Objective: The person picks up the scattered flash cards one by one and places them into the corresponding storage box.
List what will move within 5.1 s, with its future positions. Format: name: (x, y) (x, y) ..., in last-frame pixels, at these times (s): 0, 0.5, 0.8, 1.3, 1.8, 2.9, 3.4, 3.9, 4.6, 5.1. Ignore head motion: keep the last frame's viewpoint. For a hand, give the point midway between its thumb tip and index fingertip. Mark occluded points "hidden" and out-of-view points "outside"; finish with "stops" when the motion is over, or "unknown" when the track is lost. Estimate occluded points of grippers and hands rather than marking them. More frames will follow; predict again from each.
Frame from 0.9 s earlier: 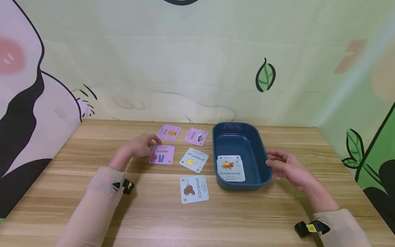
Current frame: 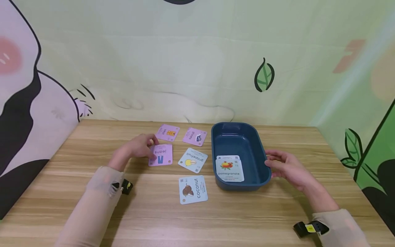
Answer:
purple jeans flash card: (160, 154) (159, 153) (157, 154) (159, 153) (166, 148) (198, 143) (214, 146) (226, 154) (228, 163) (229, 168)
left hand: (158, 149) (156, 147) (154, 147) (156, 143) (161, 139) (189, 136) (203, 138) (217, 144) (219, 150) (212, 139)

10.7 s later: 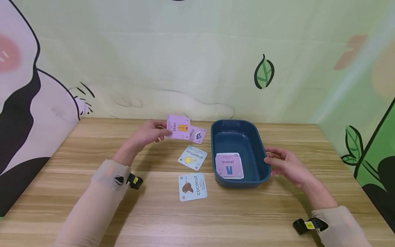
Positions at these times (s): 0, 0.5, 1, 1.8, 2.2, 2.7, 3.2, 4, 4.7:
purple vest flash card: (178, 127) (198, 135) (218, 143) (226, 154) (225, 154) (232, 160) stops
left hand: (171, 131) (188, 138) (206, 144) (218, 150) (218, 146) (212, 141) (198, 141) (196, 172) (197, 176)

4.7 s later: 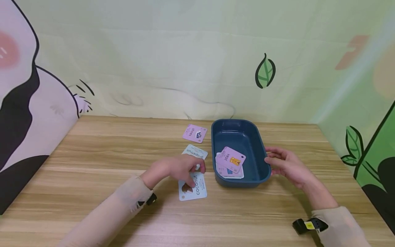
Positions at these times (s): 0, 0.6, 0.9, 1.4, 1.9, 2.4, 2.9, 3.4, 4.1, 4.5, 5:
light blue coconut flash card: (193, 186) (190, 189) (189, 186) (189, 188) (187, 188) (186, 187) (185, 184) (183, 180) (187, 172) (192, 161) (197, 152)
left hand: (197, 175) (193, 175) (194, 175) (191, 175) (185, 174) (183, 175) (181, 172) (179, 167) (181, 161) (183, 154) (186, 148)

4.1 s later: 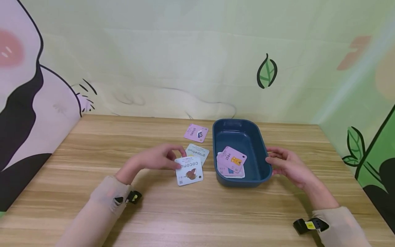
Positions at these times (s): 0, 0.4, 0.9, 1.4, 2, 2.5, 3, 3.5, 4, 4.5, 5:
light blue coconut flash card: (189, 171) (193, 160) (198, 151) (214, 149) (227, 154) (231, 158) (240, 167) stops
left hand: (182, 160) (184, 153) (187, 148) (202, 145) (214, 150) (221, 153) (218, 147) (196, 143) (191, 149) stops

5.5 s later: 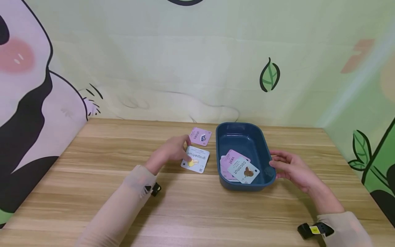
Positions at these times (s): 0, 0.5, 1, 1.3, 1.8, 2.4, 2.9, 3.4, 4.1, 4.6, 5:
light blue grapefruit flash card: (196, 159) (195, 159) (196, 157) (194, 153) (195, 140) (209, 136) (227, 143) (233, 149) (235, 155) stops
left hand: (189, 151) (189, 150) (188, 146) (187, 141) (186, 131) (196, 129) (213, 134) (222, 140) (207, 133) (194, 136) (195, 142)

